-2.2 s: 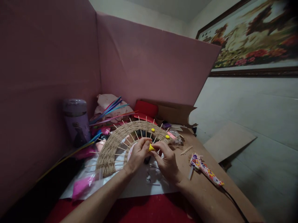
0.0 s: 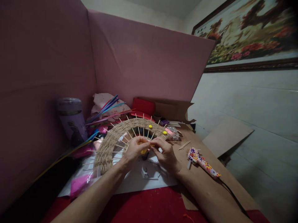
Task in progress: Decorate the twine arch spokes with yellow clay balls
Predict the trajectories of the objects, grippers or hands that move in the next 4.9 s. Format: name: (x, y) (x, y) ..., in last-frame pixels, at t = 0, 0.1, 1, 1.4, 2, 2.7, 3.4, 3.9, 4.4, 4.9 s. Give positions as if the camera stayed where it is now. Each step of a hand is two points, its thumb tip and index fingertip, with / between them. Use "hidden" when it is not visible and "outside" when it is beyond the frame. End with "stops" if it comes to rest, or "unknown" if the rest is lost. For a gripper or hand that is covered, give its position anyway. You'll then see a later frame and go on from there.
yellow clay lump: (144, 151) (144, 150) (138, 145) (143, 146) (139, 148) (139, 148) (140, 147) (144, 149) stops
left hand: (151, 144)/(149, 143) (151, 144)/(149, 143) (144, 136)/(144, 137) (154, 143)/(151, 145) (146, 141)/(147, 141) (145, 142)/(147, 141) (145, 139)/(148, 140) (148, 141)/(151, 140) stops
right hand: (151, 147)/(148, 145) (152, 147)/(148, 145) (156, 139)/(153, 140) (154, 141)/(152, 140) (156, 139)/(153, 140) (156, 138)/(152, 141) (155, 140)/(151, 139) (149, 146)/(148, 142) (153, 141)/(151, 144) (155, 139)/(155, 142)

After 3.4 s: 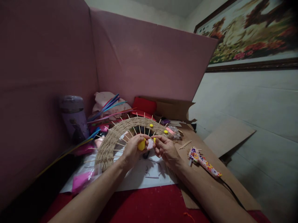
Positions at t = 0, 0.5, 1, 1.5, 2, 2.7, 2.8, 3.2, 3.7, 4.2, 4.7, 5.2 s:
yellow clay lump: (142, 145) (145, 148) (145, 148) (145, 148) (141, 148) (141, 150) (140, 150) (141, 151) (141, 150) (142, 151) stops
left hand: (146, 138)/(149, 138) (149, 139)/(152, 138) (151, 139)/(152, 139) (150, 140)/(151, 139) (151, 138)/(150, 142) (150, 136)/(151, 139) (150, 136)/(151, 139) (150, 136)/(151, 140) (150, 136)/(152, 141) (151, 137)/(153, 143) (154, 139)/(151, 149) (154, 139)/(151, 149)
right hand: (156, 138)/(152, 138) (150, 144)/(149, 141) (154, 140)/(152, 142) (156, 138)/(156, 141) (159, 135)/(158, 137) (158, 137)/(157, 137) (159, 136)/(157, 138) (160, 135)/(156, 135) (157, 139)/(157, 137) (155, 140)/(156, 139) (152, 145)/(151, 142) (153, 145)/(151, 141)

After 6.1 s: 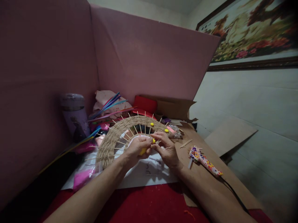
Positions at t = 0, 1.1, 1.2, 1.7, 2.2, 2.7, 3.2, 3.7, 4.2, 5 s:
yellow clay lump: (143, 151) (144, 151) (143, 151) (143, 152) (143, 151) (143, 150) (142, 151) (142, 148) (140, 145) hidden
small yellow clay ball: (154, 141) (155, 141) (153, 141) (154, 142) (154, 141) (154, 140) (153, 141) (149, 138) (147, 134) (145, 134)
floral hot glue gun: (203, 159) (203, 159) (203, 159) (203, 159) (203, 159) (203, 159) (203, 159) (203, 159) (202, 158) (216, 125)
left hand: (154, 138)/(151, 147) (154, 138)/(151, 146) (154, 138)/(150, 146) (154, 138)/(151, 147) (154, 137)/(152, 146) (153, 136)/(152, 146) (154, 138)/(151, 145) (149, 132)/(151, 140) (147, 129)/(148, 137) (146, 130)/(144, 138)
right hand: (153, 144)/(151, 138) (153, 143)/(152, 139) (153, 143)/(152, 139) (153, 143)/(152, 141) (153, 143)/(152, 141) (153, 142)/(152, 140) (152, 143)/(152, 141) (171, 139)/(167, 135) (209, 168)/(199, 152) (205, 137)/(203, 134)

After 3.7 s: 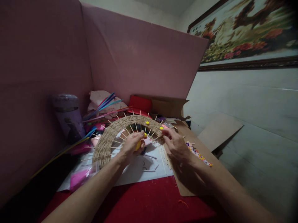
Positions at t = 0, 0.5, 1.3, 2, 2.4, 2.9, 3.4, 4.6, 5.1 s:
small yellow clay ball: (145, 136) (142, 133) (140, 133) (137, 133) (136, 134) (140, 136) (142, 139) stops
floral hot glue gun: (197, 154) (195, 153) (204, 121) (144, 114) (140, 113) (148, 111) (151, 114) (148, 110) (145, 112)
left hand: (145, 130)/(146, 138) (142, 128)/(143, 135) (141, 129)/(140, 137) (141, 133)/(141, 138) (138, 134)/(137, 138) (141, 137)/(140, 141) (144, 140)/(142, 143) stops
right hand: (165, 136)/(161, 132) (200, 161)/(191, 147) (195, 132)/(194, 130) (144, 119)/(149, 125) (139, 117)/(142, 124) (147, 116)/(149, 122) (151, 118)/(150, 124) (146, 111)/(150, 121) (144, 113)/(148, 123)

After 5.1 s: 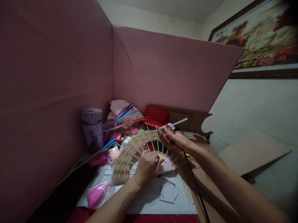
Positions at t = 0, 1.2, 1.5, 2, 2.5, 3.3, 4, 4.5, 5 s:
right hand: (164, 128)/(167, 140) (163, 131)/(165, 141) (163, 131)/(166, 142) (165, 131)/(166, 142) (165, 132)/(166, 141) (167, 134)/(167, 139) (165, 134)/(167, 139) (164, 131)/(168, 141) (164, 130)/(168, 141)

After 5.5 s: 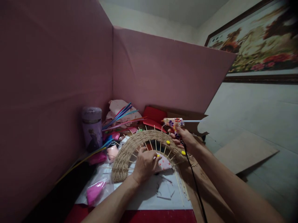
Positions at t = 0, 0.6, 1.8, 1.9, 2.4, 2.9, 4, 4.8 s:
small yellow clay ball: (158, 155) (159, 153) (160, 143) (161, 135) (155, 131) stops
left hand: (160, 156)/(158, 159) (159, 155)/(158, 154) (154, 152)/(156, 148) (151, 151)/(154, 150) (148, 152)/(151, 152) stops

